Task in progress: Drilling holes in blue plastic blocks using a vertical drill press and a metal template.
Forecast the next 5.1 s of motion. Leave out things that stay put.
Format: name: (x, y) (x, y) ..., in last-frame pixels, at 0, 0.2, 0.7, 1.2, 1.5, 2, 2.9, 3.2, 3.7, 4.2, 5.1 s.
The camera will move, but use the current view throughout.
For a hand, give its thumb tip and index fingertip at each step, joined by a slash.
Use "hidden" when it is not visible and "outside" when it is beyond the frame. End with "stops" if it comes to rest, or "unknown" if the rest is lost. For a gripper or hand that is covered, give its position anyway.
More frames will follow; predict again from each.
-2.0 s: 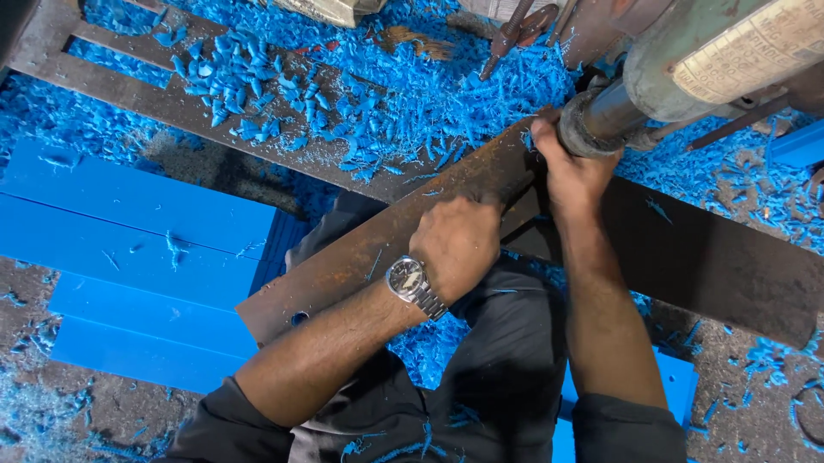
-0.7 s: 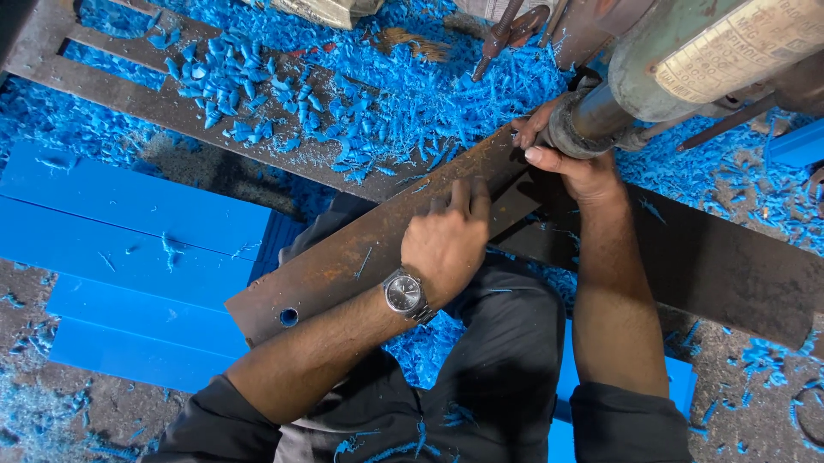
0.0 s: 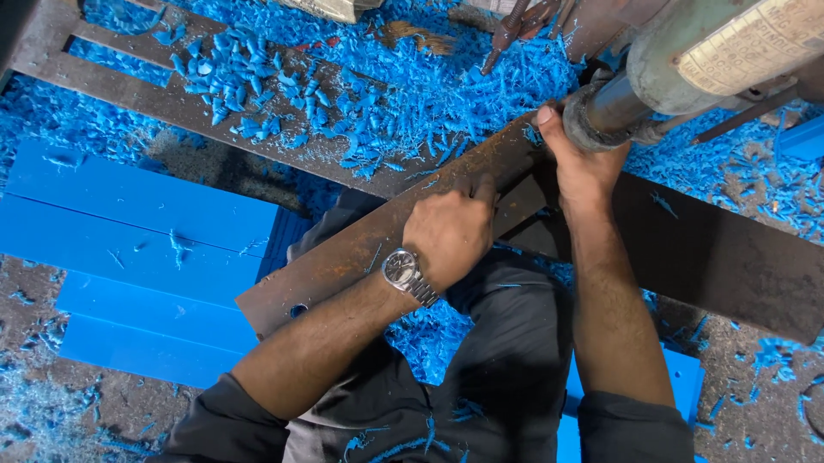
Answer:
dark metal chuck key rod: (510, 188) (509, 185) (514, 190) (513, 193) (511, 193) (520, 192) (513, 191) (498, 220) (490, 351) (500, 253) hidden
drill press chuck: (579, 126) (579, 127) (583, 137) (575, 131) (576, 131) (575, 136) (575, 138) (565, 160) stops
left hand: (481, 210)/(480, 188) (483, 209)/(481, 187) (489, 208)/(485, 194) (492, 214)/(489, 196) (488, 210)/(483, 198) (510, 212)/(499, 203) (496, 212)/(485, 202) (482, 237)/(469, 221) (456, 361)/(464, 331) (446, 376)/(451, 349) (452, 360)/(454, 332)
right hand: (546, 114)/(572, 104) (546, 120)/(566, 106) (542, 123)/(572, 102) (539, 164)/(545, 131) (546, 142)/(563, 118) (544, 130)/(562, 118) (554, 165)/(553, 138) (567, 196)/(601, 168) (503, 368)/(509, 347) (489, 270)/(494, 270) (455, 215)/(467, 189)

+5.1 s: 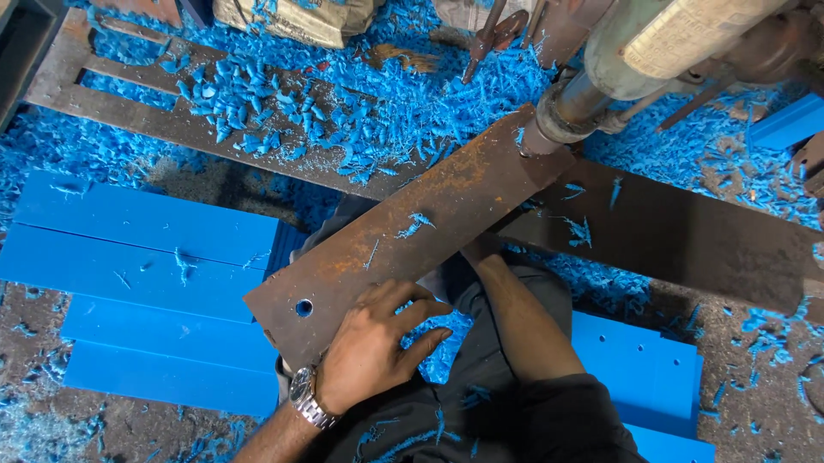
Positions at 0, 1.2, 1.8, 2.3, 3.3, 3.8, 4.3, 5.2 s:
rusty metal template with two holes: (412, 231) (412, 231) (412, 231) (412, 231) (390, 137) (401, 132) (403, 132) (386, 163)
blue plastic block: hidden hidden hidden hidden (388, 170) (411, 178) (420, 180) (397, 204)
drill press feed handle: (702, 100) (816, 111) (796, 106) outside outside (789, 124) (757, 144) (750, 150)
left hand: (443, 340)/(444, 314) outside outside (490, 70)/(473, 22) (433, 163)/(420, 89) (439, 164)/(425, 85) (443, 164)/(435, 91) (430, 203)/(411, 118)
right hand: (446, 216)/(456, 191) outside/(813, 112) outside/(777, 129) outside outside unknown

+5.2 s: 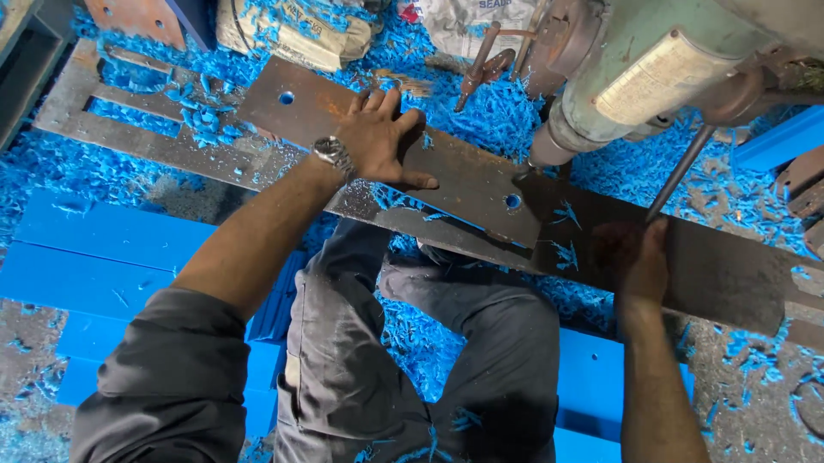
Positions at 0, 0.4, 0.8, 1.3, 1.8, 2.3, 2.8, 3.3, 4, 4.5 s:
rusty metal template with two holes: (393, 154) (382, 211) (366, 282) (360, 412) (364, 412) (384, 429) (393, 357) (388, 339) (391, 330) (391, 330)
blue plastic block: (399, 195) hidden hidden hidden hidden hidden (363, 448) (363, 448) (376, 447) (423, 447)
drill press feed handle: (695, 148) (666, 173) (666, 173) hidden hidden hidden hidden hidden hidden hidden
left hand: (429, 194)/(415, 122) (369, 254)/(405, 169) (351, 333)/(388, 245) (365, 462)/(394, 373) (345, 461)/(388, 373) (356, 456)/(393, 403) (362, 407)/(399, 342) (347, 390)/(376, 315) (225, 415)/(217, 376) (299, 438)/(310, 401)
right hand: (662, 221)/(601, 234) (498, 288)/(532, 207) (501, 364)/(513, 278) outside/(512, 390) outside/(506, 396) outside/(520, 406) (524, 429)/(527, 345) (513, 402)/(515, 326) (545, 406)/(550, 407) (591, 416)/(594, 406)

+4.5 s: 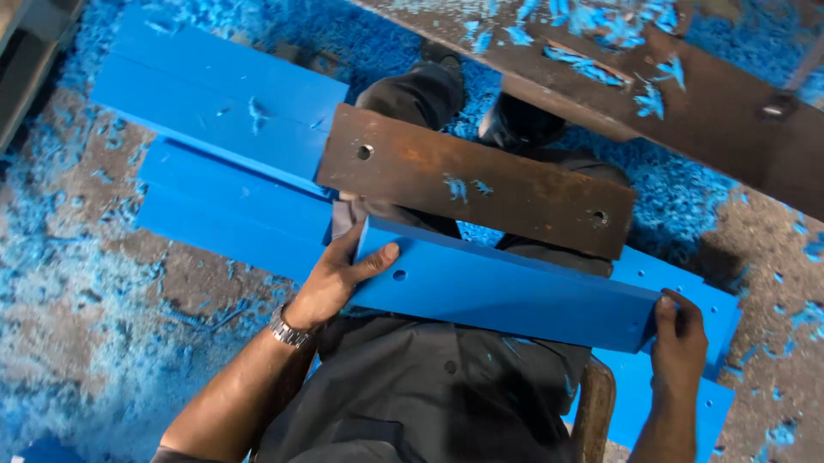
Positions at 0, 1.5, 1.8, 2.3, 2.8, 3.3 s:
blue plastic block: (502, 289) (768, 355) (713, 335) (701, 329) (681, 327) (670, 325)
left hand: (392, 251)/(396, 232) (623, 306)/(626, 292) (620, 309)/(621, 296) (615, 307)/(614, 292) (621, 309)/(619, 293) (449, 276)/(444, 266)
right hand: (669, 302)/(669, 298) (711, 379)/(770, 335) (672, 356)/(701, 311) (675, 344)/(688, 304) (648, 338)/(668, 307) (698, 255)/(711, 246)

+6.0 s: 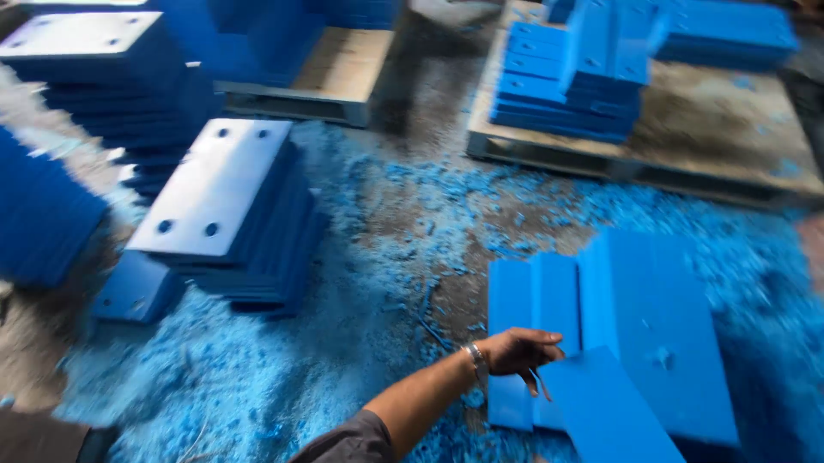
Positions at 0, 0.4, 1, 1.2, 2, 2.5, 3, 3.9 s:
blue plastic block: (618, 424) outside outside outside outside hidden hidden hidden
left hand: (553, 334)/(557, 363) (593, 397)/(560, 370) (647, 351)/(637, 328) (646, 362)/(639, 334) (625, 370)/(633, 346) (580, 365)/(588, 347) (585, 366)/(586, 347) outside

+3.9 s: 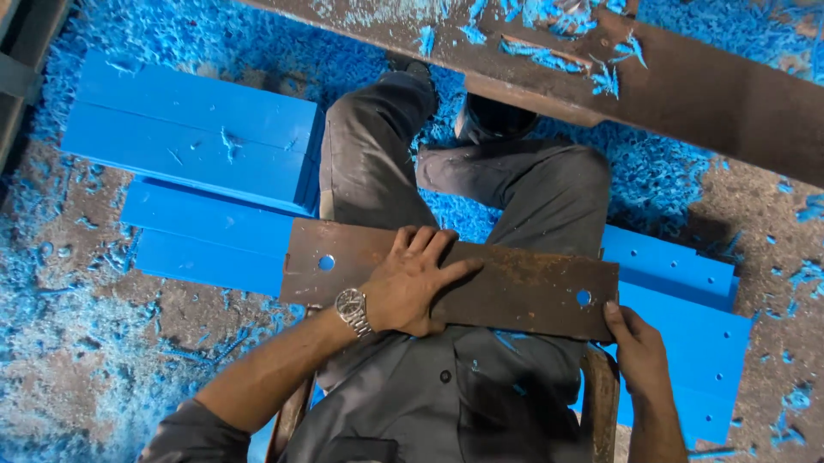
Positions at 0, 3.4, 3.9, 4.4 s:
rusty metal template with two holes: (453, 279) (428, 67) (440, 55) (429, 59)
left hand: (439, 325)/(477, 257) (438, 127)/(444, 42) (443, 121)/(454, 33) (487, 103)/(493, 7)

